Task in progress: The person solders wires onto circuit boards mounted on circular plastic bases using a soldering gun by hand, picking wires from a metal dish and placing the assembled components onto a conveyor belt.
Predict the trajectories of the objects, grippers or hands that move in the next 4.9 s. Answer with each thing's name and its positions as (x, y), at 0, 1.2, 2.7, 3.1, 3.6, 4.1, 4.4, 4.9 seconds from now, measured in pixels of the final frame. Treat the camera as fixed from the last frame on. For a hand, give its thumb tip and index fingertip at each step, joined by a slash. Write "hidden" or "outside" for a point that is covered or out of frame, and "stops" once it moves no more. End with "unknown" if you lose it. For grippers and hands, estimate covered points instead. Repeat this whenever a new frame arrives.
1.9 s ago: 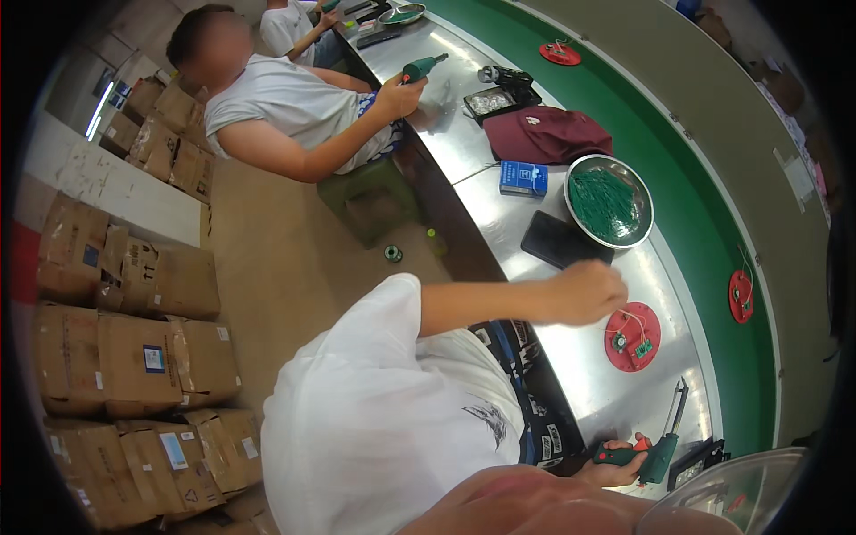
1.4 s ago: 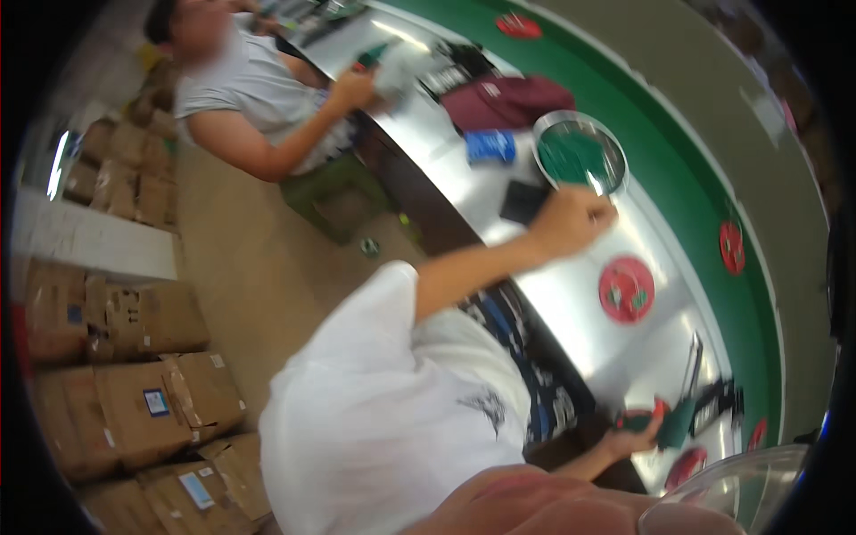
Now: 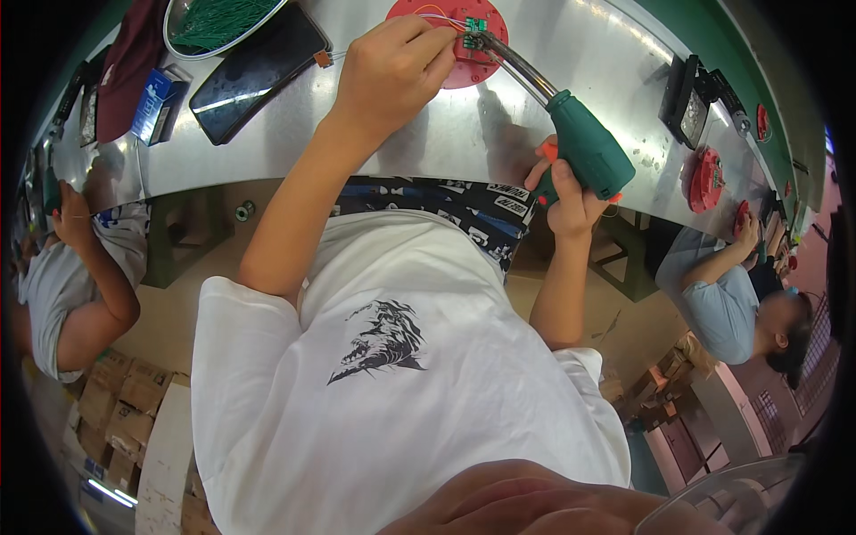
green soldering gun: (586, 140) (591, 138) (659, 184) (656, 179) (651, 165) stops
red round base with circuit board: (452, 35) (452, 35) (496, 27) hidden hidden hidden hidden hidden
red round base with circuit board: hidden hidden hidden hidden outside (446, 33) stops
left hand: (446, 45)/(451, 36) (446, 45)/(451, 38) (471, 47)/(490, 7) unknown
right hand: (555, 160)/(555, 135) (562, 159)/(561, 132) (642, 181)/(618, 147) (641, 176)/(624, 152) (631, 162)/(614, 140) (638, 163)/(616, 140) stops

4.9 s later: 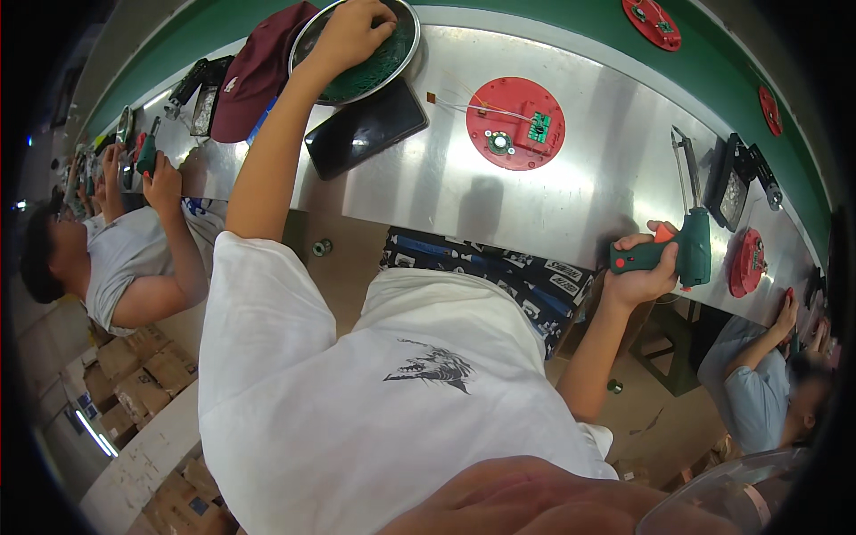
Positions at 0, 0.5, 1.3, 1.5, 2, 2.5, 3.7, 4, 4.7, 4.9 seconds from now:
green soldering gun: (693, 245) (688, 243) (625, 237) (628, 238) (661, 236) (675, 227) (624, 252) (629, 248) (689, 222) (681, 217)
thin green wire: hidden (387, 22) (529, 125) (531, 127) hidden hidden (531, 128) (533, 128) hidden hidden
left hand: (392, 25)/(395, 20) outside/(389, 1) (519, 130)/(519, 125) (523, 133)/(521, 128) (515, 141)/(515, 131) (524, 146)/(521, 137) (516, 136)/(524, 125) (517, 137)/(525, 128) (527, 146)/(523, 139) (517, 143)/(514, 136)
right hand: (677, 246)/(659, 224) (667, 245)/(655, 222) (595, 250)/(602, 226) (596, 253)/(603, 227) (634, 249)/(633, 222) (654, 236)/(646, 218) (593, 264)/(601, 228) (593, 262)/(602, 234) (674, 236)/(658, 221) (664, 228)/(652, 215)

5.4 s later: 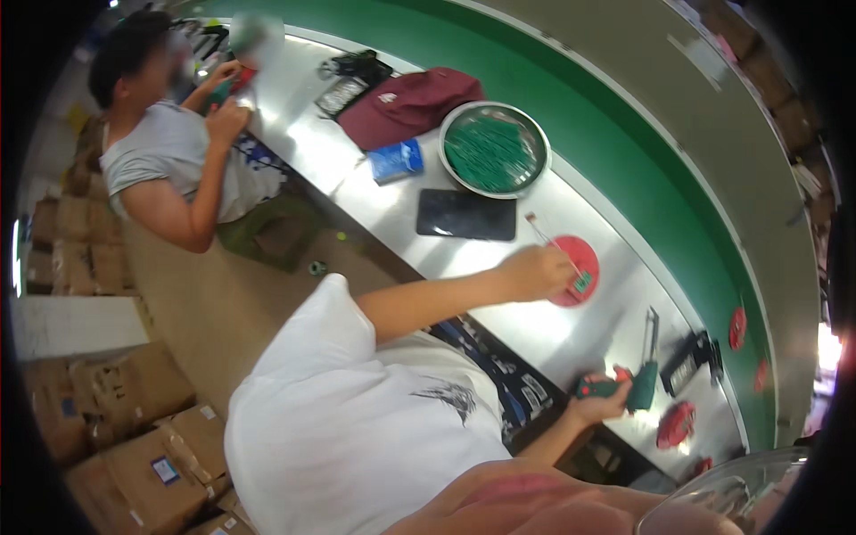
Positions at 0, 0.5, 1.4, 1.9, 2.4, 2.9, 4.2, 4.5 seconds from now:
green soldering gun: (642, 385) (649, 380) (634, 390) (624, 393) (629, 392) (632, 394) (609, 372) (620, 381)
left hand: (563, 285)/(564, 279) (564, 272)/(567, 267) (547, 237)/(559, 227) (558, 269)/(564, 265) (562, 266)/(565, 261) (565, 262)/(566, 258) (571, 270)/(577, 268) unknown
right hand: (632, 384)/(622, 369) (639, 376)/(632, 364) (617, 386)/(622, 371) (604, 387)/(618, 373) (607, 386)/(621, 373) (614, 386)/(623, 373) (582, 376)/(593, 355) (600, 383)/(607, 361)

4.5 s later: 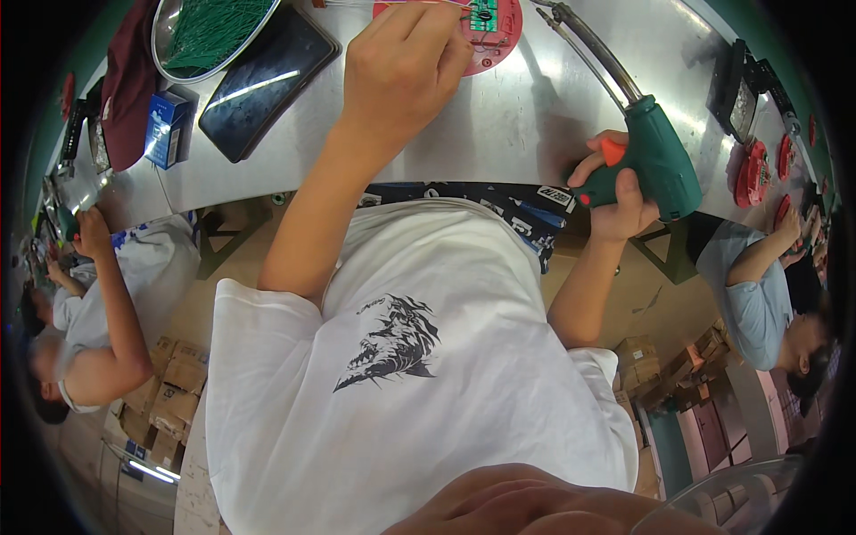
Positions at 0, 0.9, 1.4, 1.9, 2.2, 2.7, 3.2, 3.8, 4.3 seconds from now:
green soldering gun: (659, 155) (687, 160) (680, 153) (682, 148) (684, 144) (688, 151) (692, 157) (695, 152) (694, 161)
right hand: (627, 169)/(623, 122) (662, 159)/(648, 127) (655, 153)/(641, 121) (656, 148)/(641, 119) (659, 143)/(641, 116) (664, 146)/(646, 121) (668, 151)/(653, 125) (669, 142)/(657, 120) (667, 153)/(649, 130)

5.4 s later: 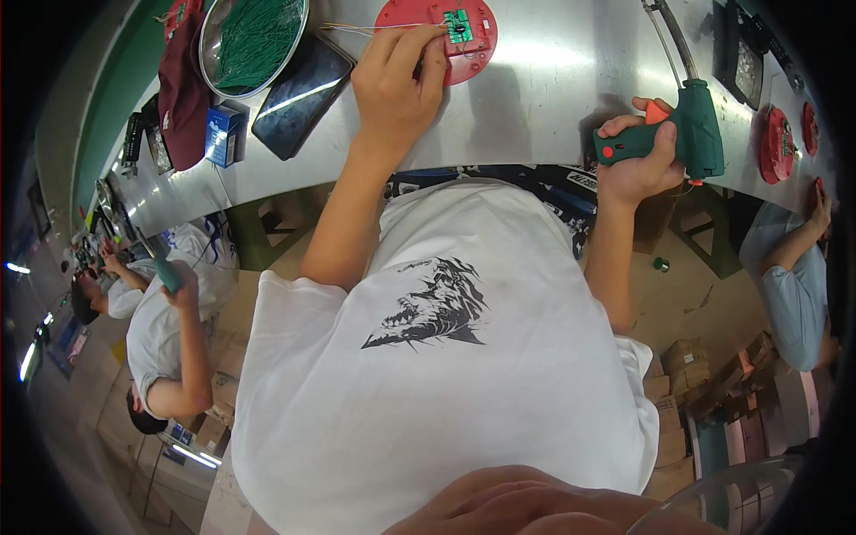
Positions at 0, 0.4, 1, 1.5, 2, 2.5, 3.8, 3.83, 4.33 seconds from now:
thin green wire: (444, 32) hidden hidden hidden hidden hidden (427, 47) (426, 49) (417, 72)
left hand: (436, 43)/(437, 33) (439, 36)/(432, 29) (440, 32)/(427, 38) (438, 31)/(423, 45) (437, 46)/(439, 39) (445, 42)/(438, 42) (411, 51)/(415, 47) (412, 52)/(415, 48) (406, 75)/(407, 64)

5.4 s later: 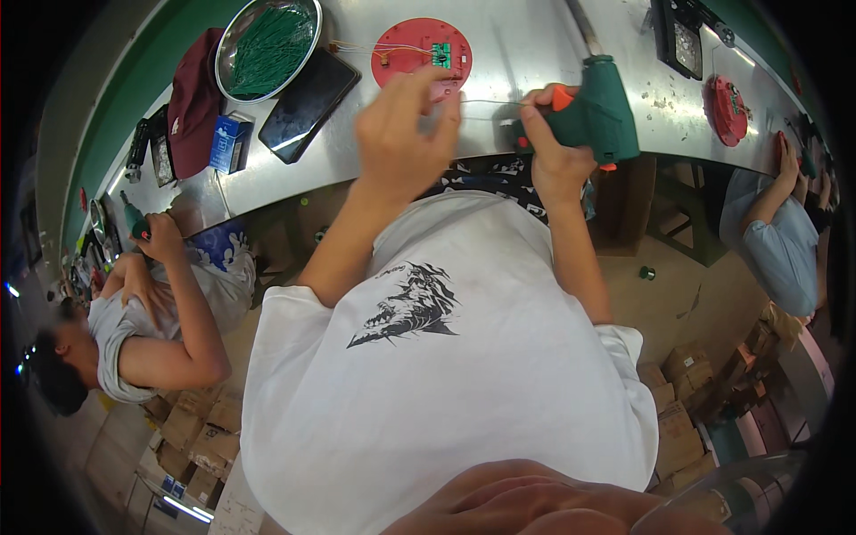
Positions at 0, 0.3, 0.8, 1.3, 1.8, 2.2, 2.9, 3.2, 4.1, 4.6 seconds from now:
green soldering gun: (606, 108) (642, 113) (578, 108) (561, 138) (564, 138) (562, 139) (561, 132) (561, 132) (625, 137) (700, 138)
thin green wire: (490, 102) (534, 87) (434, 60) (431, 66) (428, 64) (426, 62) (428, 65) (429, 65) (430, 65) hidden
left hand: (459, 94)/(447, 72) (429, 69)/(408, 40) (426, 66)/(437, 52) (421, 66)/(419, 62) (424, 72)/(421, 66) (419, 67)/(417, 63) (419, 68)/(416, 66) (418, 68)/(411, 67) (424, 70)/(422, 67) (430, 81)/(428, 30)
right hand: (521, 111)/(546, 96) (562, 104)/(596, 95) (533, 116)/(532, 95) (532, 152)/(529, 129) (531, 153)/(532, 132) (527, 154)/(532, 135) (534, 149)/(531, 124) (528, 147)/(530, 124) (593, 141)/(592, 121) (676, 130)/(669, 114)

